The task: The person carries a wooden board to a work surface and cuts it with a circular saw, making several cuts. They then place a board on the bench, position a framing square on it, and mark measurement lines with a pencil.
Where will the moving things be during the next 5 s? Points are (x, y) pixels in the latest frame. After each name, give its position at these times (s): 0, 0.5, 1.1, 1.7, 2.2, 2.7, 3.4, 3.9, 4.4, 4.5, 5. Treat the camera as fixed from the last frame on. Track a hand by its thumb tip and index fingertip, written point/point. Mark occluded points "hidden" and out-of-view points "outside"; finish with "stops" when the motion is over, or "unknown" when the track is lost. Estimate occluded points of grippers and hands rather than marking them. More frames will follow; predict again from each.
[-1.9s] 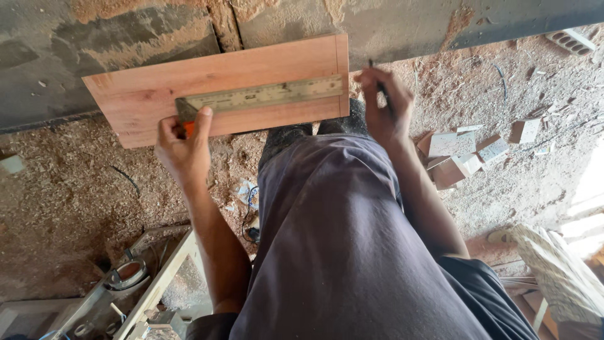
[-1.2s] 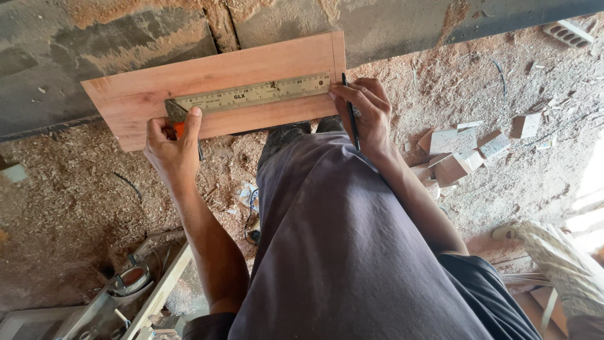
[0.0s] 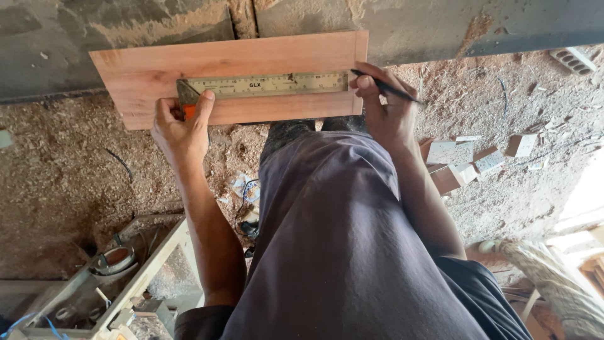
metal framing square with orange handle: (257, 86) (258, 86) (259, 86) (259, 86) (259, 87) (260, 87) (259, 86) (242, 88) (207, 89) stops
dark pencil: (386, 86) (343, 62) (340, 64) (339, 67) (337, 66) (326, 64) (326, 65) (340, 105) (311, 113) stops
left hand: (209, 95)/(188, 110) (210, 95)/(189, 111) (212, 95)/(190, 111) (213, 95)/(191, 111) (214, 95)/(191, 111) (213, 95)/(192, 110) (213, 94)/(192, 110) (190, 97)/(175, 112) (156, 100)/(140, 116) stops
right hand: (362, 76)/(359, 63) (312, 66)/(314, 65) (312, 68)/(313, 66) (308, 71)/(310, 67) (308, 71)/(309, 67) (299, 71)/(301, 67) (301, 72)/(302, 68) (326, 96)/(323, 86) (296, 101)/(292, 93) stops

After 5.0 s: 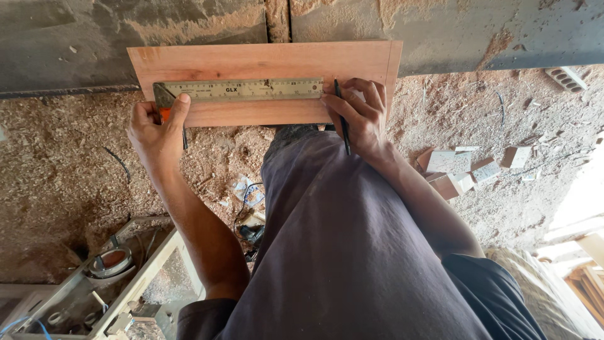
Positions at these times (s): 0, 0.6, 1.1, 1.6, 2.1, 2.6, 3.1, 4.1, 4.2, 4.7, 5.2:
dark pencil: (343, 117) (351, 118) (350, 118) (349, 117) (356, 69) (355, 71) (371, 63) (342, 120) stops
right hand: (328, 104)/(327, 96) (336, 103)/(335, 96) (334, 106)/(335, 94) (339, 103)/(336, 96) (327, 71)/(329, 71) (326, 71)/(328, 73) (342, 61)/(338, 63) (326, 109)/(323, 96) (326, 109)/(322, 97) (328, 111)/(322, 96) (332, 109)/(323, 95)

